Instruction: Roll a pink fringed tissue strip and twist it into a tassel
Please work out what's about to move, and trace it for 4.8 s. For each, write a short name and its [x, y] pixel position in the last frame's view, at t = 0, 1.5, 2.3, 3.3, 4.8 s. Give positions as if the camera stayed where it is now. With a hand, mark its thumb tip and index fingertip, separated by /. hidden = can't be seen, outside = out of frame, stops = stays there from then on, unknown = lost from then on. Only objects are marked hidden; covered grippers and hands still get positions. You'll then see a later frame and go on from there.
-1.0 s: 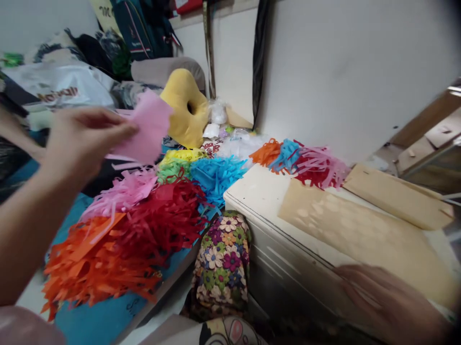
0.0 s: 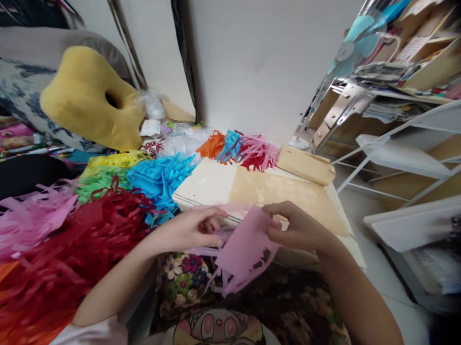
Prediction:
pink fringed tissue strip: [246, 247] [266, 244] [284, 205] [275, 211] [280, 219]
left hand: [218, 242]/[226, 222] [231, 296]/[263, 269] [256, 195]/[257, 168] [278, 206]/[283, 216] [267, 203]/[254, 208]
right hand: [271, 230]/[282, 230] [312, 224]/[315, 227] [344, 220]/[338, 221] [283, 221]/[274, 213] [301, 224]/[314, 233]

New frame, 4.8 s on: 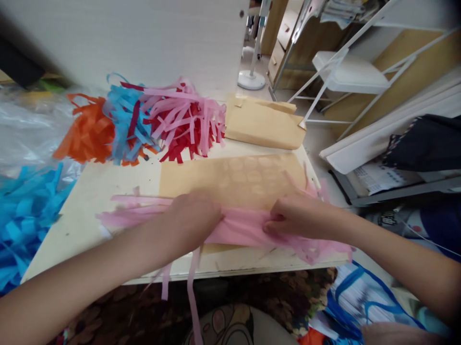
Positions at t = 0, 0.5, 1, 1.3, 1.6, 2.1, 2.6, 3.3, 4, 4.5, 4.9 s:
pink fringed tissue strip: [241, 228] [242, 227] [242, 225] [244, 226] [243, 227] [234, 229] [232, 225] [249, 224] [241, 248] [243, 244] [242, 238]
left hand: [219, 212]/[203, 224] [206, 214]/[210, 225] [220, 209]/[205, 213] [236, 216]/[235, 216] [229, 231]/[217, 228] [222, 243]/[225, 226] [221, 240]/[223, 220] [240, 284]/[238, 233] [229, 278]/[232, 270] [221, 249]/[219, 255] [212, 236]/[207, 247]
right hand: [270, 224]/[287, 231] [271, 223]/[285, 230] [266, 225]/[281, 226] [261, 224]/[257, 218] [266, 231]/[262, 233] [261, 242]/[249, 230] [208, 285]/[227, 222] [254, 272]/[268, 220] [254, 283]/[240, 263] [262, 249]/[268, 255] [272, 226]/[280, 233]

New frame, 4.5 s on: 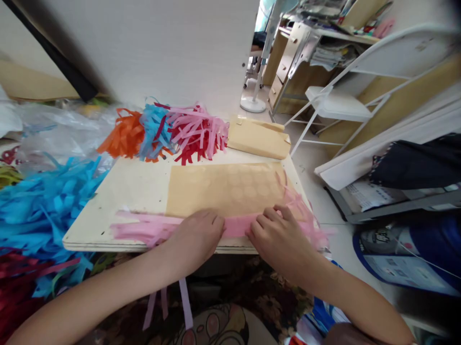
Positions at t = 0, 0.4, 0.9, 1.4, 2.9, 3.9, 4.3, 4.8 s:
pink fringed tissue strip: [236, 226] [236, 224] [235, 223] [225, 221] [234, 237] [233, 233] [231, 233] [239, 232]
left hand: [219, 227]/[217, 234] [212, 218]/[207, 227] [207, 219]/[203, 231] [208, 216]/[210, 220] [210, 232]/[204, 239] [210, 224]/[198, 235] [216, 238]/[219, 235] [215, 241]/[222, 235]
right hand: [252, 231]/[256, 236] [262, 218]/[268, 224] [255, 214]/[266, 219] [216, 258]/[221, 224] [264, 243]/[263, 248] [263, 232]/[271, 242] [246, 250]/[231, 224] [322, 224]/[308, 207]

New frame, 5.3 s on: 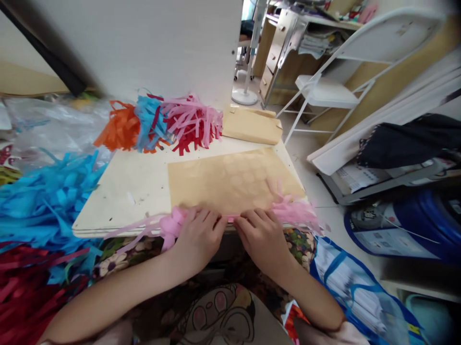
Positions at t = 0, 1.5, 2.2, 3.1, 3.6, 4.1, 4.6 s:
pink fringed tissue strip: [230, 218] [230, 212] [230, 212] [245, 326] outside outside outside
left hand: [219, 222]/[224, 220] [211, 223]/[213, 220] [212, 222]/[211, 218] [197, 328]/[222, 303] outside outside/[229, 320] [236, 329]/[226, 309]
right hand: [235, 221]/[235, 224] [251, 228]/[245, 212] [258, 223]/[249, 208] [282, 313]/[284, 324] outside/[263, 342] outside outside/[237, 331]

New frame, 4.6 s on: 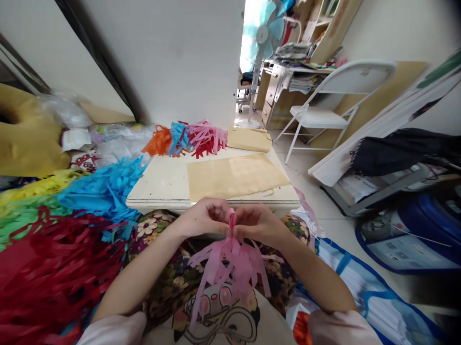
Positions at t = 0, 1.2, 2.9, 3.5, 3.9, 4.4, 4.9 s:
pink fringed tissue strip: [231, 257] [240, 253] [207, 217] [202, 218] [215, 236] [255, 270] [274, 286]
left hand: [233, 234]/[227, 224] [229, 209]/[232, 218] unknown
right hand: [231, 233]/[233, 227] [232, 223]/[234, 227] [209, 215]/[209, 223] [204, 208]/[206, 217] [209, 214]/[207, 220] [239, 214]/[238, 216] [251, 220]/[248, 224]

